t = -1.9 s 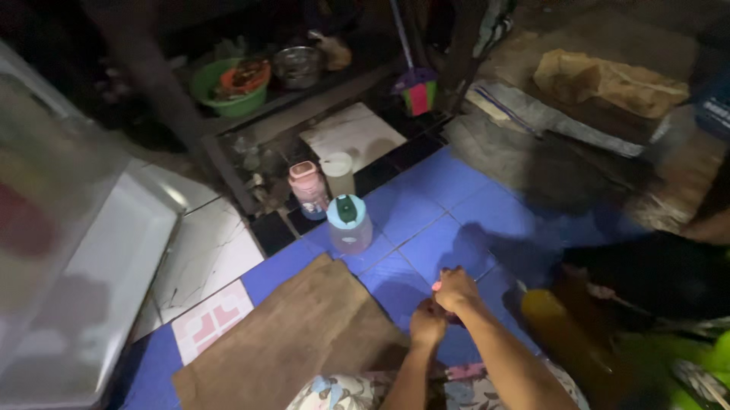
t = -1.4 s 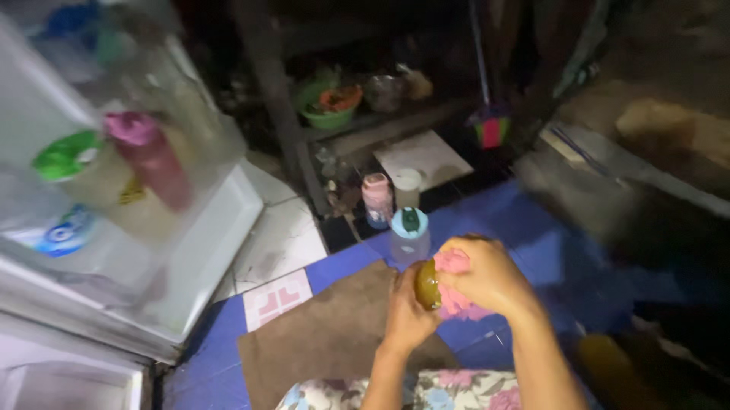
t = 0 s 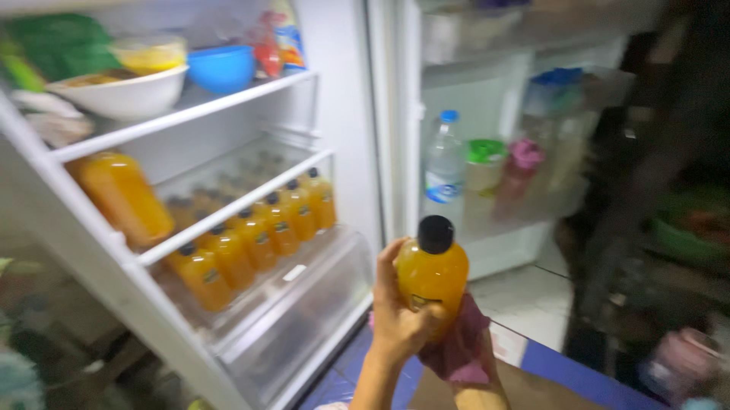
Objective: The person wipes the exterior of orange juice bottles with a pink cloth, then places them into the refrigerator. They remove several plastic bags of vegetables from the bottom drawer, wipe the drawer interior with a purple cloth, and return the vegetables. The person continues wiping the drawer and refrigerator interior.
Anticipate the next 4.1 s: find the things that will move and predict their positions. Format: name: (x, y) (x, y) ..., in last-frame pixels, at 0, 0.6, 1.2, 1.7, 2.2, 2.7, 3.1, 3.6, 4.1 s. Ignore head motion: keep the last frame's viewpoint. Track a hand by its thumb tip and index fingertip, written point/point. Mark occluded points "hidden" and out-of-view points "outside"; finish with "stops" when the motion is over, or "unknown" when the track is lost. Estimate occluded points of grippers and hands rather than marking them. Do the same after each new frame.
orange juice bottle with black cap: (432, 277) (317, 269) (242, 321) (278, 276) (278, 286) (271, 283) (271, 285) (252, 271) (245, 198)
pink cloth: (459, 345) (369, 329) (257, 294) (289, 289) (305, 296) (303, 341) (313, 343) (282, 311) (244, 257)
left hand: (446, 304)/(406, 241) (325, 284)/(267, 252) (237, 354)/(266, 284) (289, 304)/(287, 268) (263, 303)/(255, 268) (268, 283)/(249, 270) (261, 284)/(241, 269) (264, 276)/(240, 263) (188, 260)/(183, 240)
right hand: (447, 285)/(424, 275) (363, 289)/(354, 283) (225, 298)/(212, 273) (269, 246)/(286, 221) (295, 234)/(271, 250) (311, 289)/(297, 290) (314, 294)/(301, 301) (262, 319)/(267, 270) (235, 219)/(247, 206)

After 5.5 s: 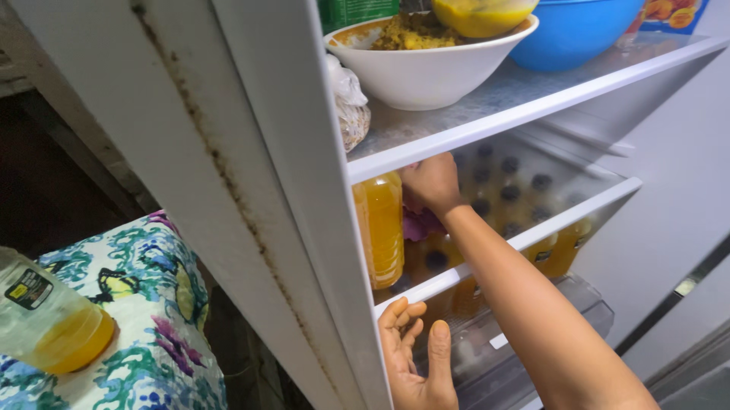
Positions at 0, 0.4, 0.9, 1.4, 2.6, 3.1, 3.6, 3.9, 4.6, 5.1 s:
pink cloth: (420, 223) (407, 213) (427, 215) (454, 217) outside outside outside outside outside hidden
dark purple dotted cloth: outside outside outside outside outside outside outside outside (588, 372) (556, 341)
left hand: (442, 324)/(406, 301) (437, 329)/(392, 306) (442, 332)/(407, 312) (453, 333)/(417, 302) outside outside outside unknown
right hand: (406, 160)/(406, 155) (372, 154)/(370, 151) (350, 150)/(343, 146) (450, 190)/(451, 183) outside outside outside/(124, 381) outside (651, 406)/(623, 368) outside/(433, 409)

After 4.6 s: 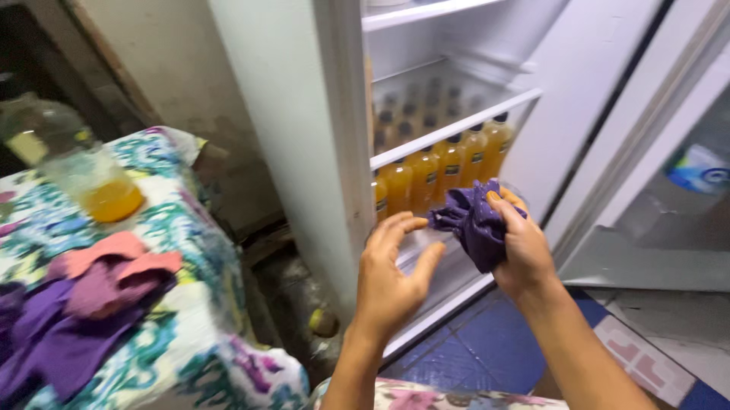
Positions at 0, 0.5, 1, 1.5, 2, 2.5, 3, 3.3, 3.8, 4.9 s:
dark purple dotted cloth: (479, 222) (471, 220) (466, 220) (574, 172) (544, 252) (548, 249) (541, 247) (564, 201) (578, 207) (372, 257)
left hand: (440, 250)/(424, 223) (434, 229)/(419, 220) (462, 232)/(450, 221) (522, 296)/(500, 269) (519, 309)/(497, 281) (513, 316)/(492, 285) (504, 323)/(486, 292) (491, 327)/(473, 294) (495, 333)/(479, 299) (502, 315)/(496, 303)
right hand: (493, 199)/(483, 187) (382, 285)/(380, 271) (458, 230)/(460, 219) (549, 195)/(547, 184) (524, 267)/(526, 267) (529, 260)/(530, 258) (520, 255)/(523, 256) (545, 222)/(544, 215) (565, 233)/(560, 217) (372, 289)/(364, 273)

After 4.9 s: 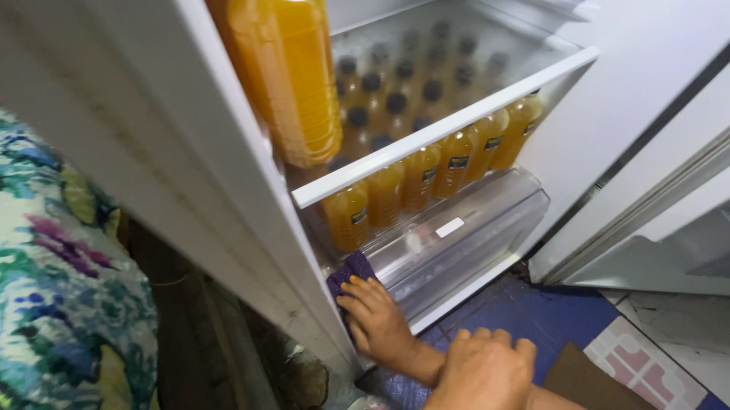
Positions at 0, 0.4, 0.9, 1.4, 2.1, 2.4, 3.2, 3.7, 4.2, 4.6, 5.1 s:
dark purple dotted cloth: (351, 279) (342, 283) (350, 304) (371, 296) (409, 348) (429, 306) (440, 287) (479, 304) (477, 320) (505, 400) (448, 381)
clear plastic fridge drawer: (456, 256) (456, 256) (456, 256) (456, 256) (456, 256) (456, 256) (470, 255) (482, 296) (483, 306) (475, 313) (471, 311)
left hand: (519, 376)/(512, 355) (532, 398)/(519, 367) (539, 368)/(520, 349) outside (453, 367)/(403, 318) (451, 331)/(411, 285) (459, 308)/(421, 275) (502, 317)/(463, 281) (499, 343)/(459, 301) outside/(483, 376) (499, 389)/(485, 366)
right hand: (351, 317)/(341, 298) (346, 303)/(331, 290) (331, 284)/(324, 268) (401, 319)/(402, 293) (427, 288)/(408, 271) (515, 236)/(459, 236) (460, 264)/(453, 273) (498, 316)/(486, 328) (489, 313)/(482, 322) (496, 293)/(478, 299) (498, 295)/(503, 302)

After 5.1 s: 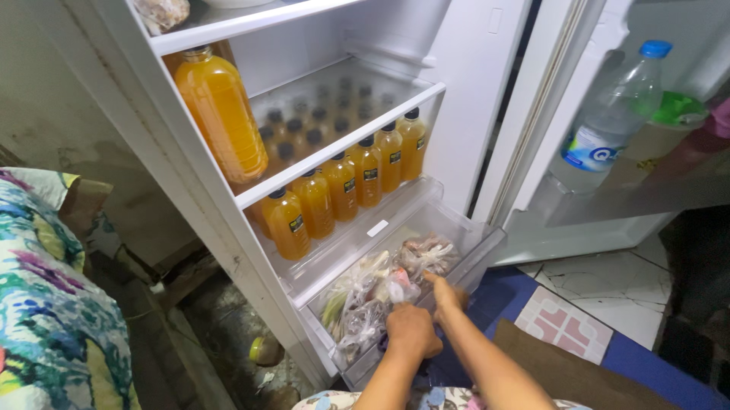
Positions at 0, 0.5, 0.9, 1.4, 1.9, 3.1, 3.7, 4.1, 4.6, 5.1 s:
dark purple dotted cloth: (390, 345) (455, 378) (471, 387) (490, 398) (509, 408) (434, 354) (393, 329) (401, 360) (427, 362) (451, 382)
clear plastic fridge drawer: (405, 290) (419, 302) (463, 340) (470, 338) (472, 340) (492, 348) (490, 359) stops
plastic bag of green stalks: (356, 290) (356, 290) (356, 290) (356, 290) (356, 290) (356, 290) (356, 290) (432, 330) (449, 326) outside
left hand: (428, 340)/(418, 326) (448, 360)/(439, 349) outside/(491, 395) outside/(503, 404) outside/(490, 396) (426, 335)/(416, 332) (396, 327)/(374, 321) (396, 344)/(383, 328) (424, 348)/(413, 332) (453, 370)/(445, 348)
right hand: (426, 275)/(434, 283) (450, 302)/(455, 305) (498, 347)/(499, 348) (510, 358)/(509, 359) (513, 338)/(555, 339) (481, 409)/(494, 373) (480, 350)/(478, 345) (439, 335)/(441, 306) (463, 324)/(461, 312) outside

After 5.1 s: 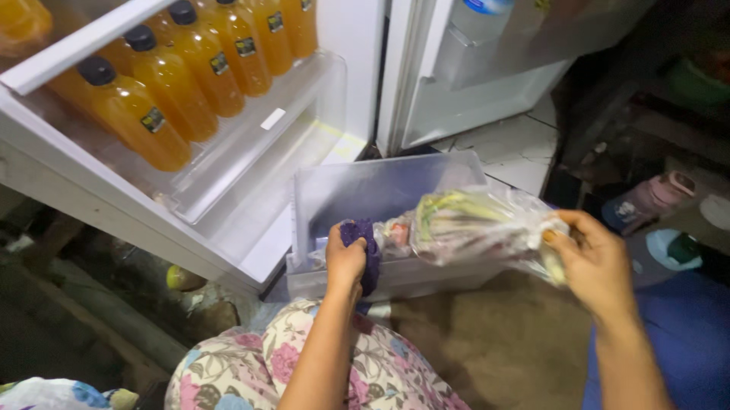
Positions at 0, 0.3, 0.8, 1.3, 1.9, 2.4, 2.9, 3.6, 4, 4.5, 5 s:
dark purple dotted cloth: (362, 251) (374, 244) (384, 253) (367, 250) (333, 254) (331, 255) (331, 257) (329, 261) (330, 260) (378, 252) (386, 260)
plastic bag of green stalks: (485, 230) (523, 294) (498, 310) (467, 311) stops
plastic bag of brown roots: (436, 221) (436, 221) (436, 221) (436, 221) (430, 220) (427, 219) (421, 223) (428, 181) (424, 187) (487, 281) (496, 356)
left hand: (362, 240)/(353, 223) (377, 249)/(372, 229) (380, 257)/(374, 237) (354, 251)/(350, 231) (352, 254)/(349, 237) (356, 258)/(352, 239) (357, 260)/(351, 240) (357, 254)/(353, 243) (356, 253)/(354, 240) (378, 263)/(378, 242) (384, 272)/(386, 250)
right hand: (551, 235)/(549, 220) (583, 302)/(579, 286) (546, 317)/(543, 305) (517, 264)/(519, 254) (417, 246)/(423, 220) (433, 232)/(431, 217) (431, 203)/(440, 199) (475, 166)/(485, 162) (479, 169)/(491, 161) (556, 267)/(565, 260) (520, 344)/(521, 340)

